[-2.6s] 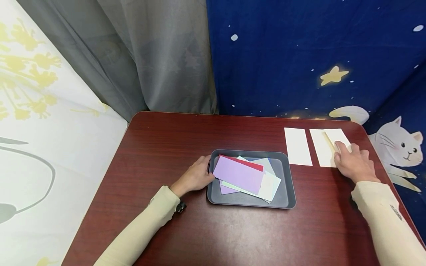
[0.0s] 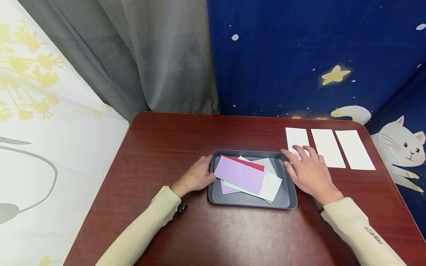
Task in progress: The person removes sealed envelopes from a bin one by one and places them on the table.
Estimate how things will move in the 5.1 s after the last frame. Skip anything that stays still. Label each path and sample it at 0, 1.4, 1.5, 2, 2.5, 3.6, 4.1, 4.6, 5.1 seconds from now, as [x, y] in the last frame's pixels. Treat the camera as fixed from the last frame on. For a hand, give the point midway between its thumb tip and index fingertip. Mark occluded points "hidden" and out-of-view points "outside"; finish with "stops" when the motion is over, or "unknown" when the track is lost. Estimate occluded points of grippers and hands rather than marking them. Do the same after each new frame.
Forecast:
lavender envelope: [240, 175] [238, 174] [238, 174] [239, 174] [239, 174] [254, 170] [269, 171] [291, 176] [307, 185]
right hand: [282, 157] [238, 184] [238, 186] [239, 188] [240, 186] [258, 181] [273, 182] [290, 188] [304, 195]

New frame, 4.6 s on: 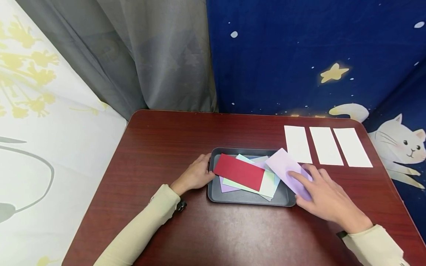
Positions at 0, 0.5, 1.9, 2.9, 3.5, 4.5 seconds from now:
lavender envelope: [291, 174] [307, 182] [304, 190] [303, 186] stops
right hand: [289, 186] [303, 193] [295, 199] [286, 174] [266, 168] [235, 182]

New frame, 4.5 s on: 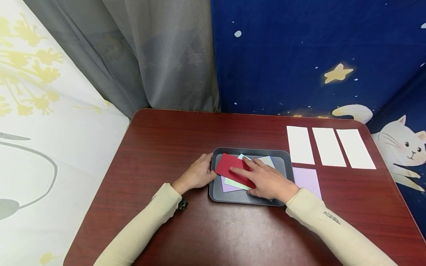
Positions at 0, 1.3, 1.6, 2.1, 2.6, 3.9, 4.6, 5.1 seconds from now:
red envelope: [240, 171] [241, 170] [243, 169] [249, 168] [258, 163] [298, 164] [318, 176] [335, 187]
right hand: [237, 182] [240, 179] [243, 179] [251, 179] [261, 175] [295, 177] [313, 188] [328, 196]

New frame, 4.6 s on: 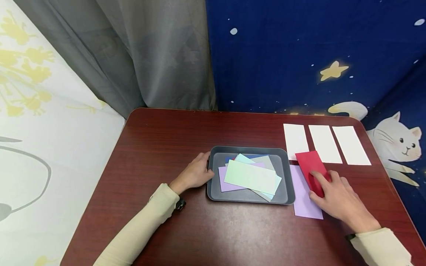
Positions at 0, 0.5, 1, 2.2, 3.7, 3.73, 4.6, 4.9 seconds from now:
red envelope: [315, 174] [332, 184] [336, 188] [330, 184] stops
right hand: [310, 185] [325, 193] [327, 196] [308, 181] [250, 172] [249, 173] [246, 181] [245, 181]

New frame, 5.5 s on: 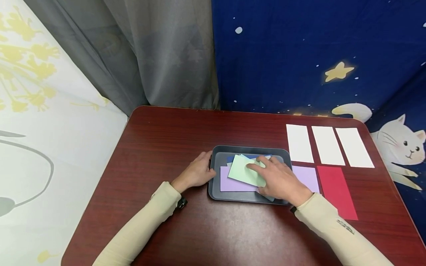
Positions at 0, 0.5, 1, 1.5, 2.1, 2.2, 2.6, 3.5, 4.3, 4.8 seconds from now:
pale green envelope: [253, 172] [258, 171] [262, 168] [270, 166] [282, 164] [286, 164] [297, 164] [328, 176] [360, 192] [368, 195]
right hand: [249, 179] [255, 178] [260, 176] [269, 174] [281, 173] [285, 173] [295, 174] [329, 186] [356, 194] [364, 198]

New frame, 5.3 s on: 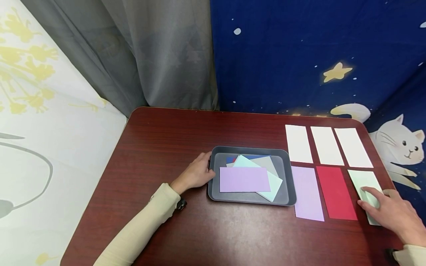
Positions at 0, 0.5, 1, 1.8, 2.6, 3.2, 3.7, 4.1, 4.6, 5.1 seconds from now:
lavender envelope: [244, 180] [244, 180] [244, 180] [244, 180] [244, 180] [246, 179] [245, 179] [246, 177] [246, 168] [241, 157]
left hand: [208, 161] [208, 161] [208, 161] [208, 162] [225, 159] [243, 183] [242, 182] [243, 179] [244, 171] [238, 159]
right hand: [364, 199] [364, 200] [348, 187] [287, 169] stops

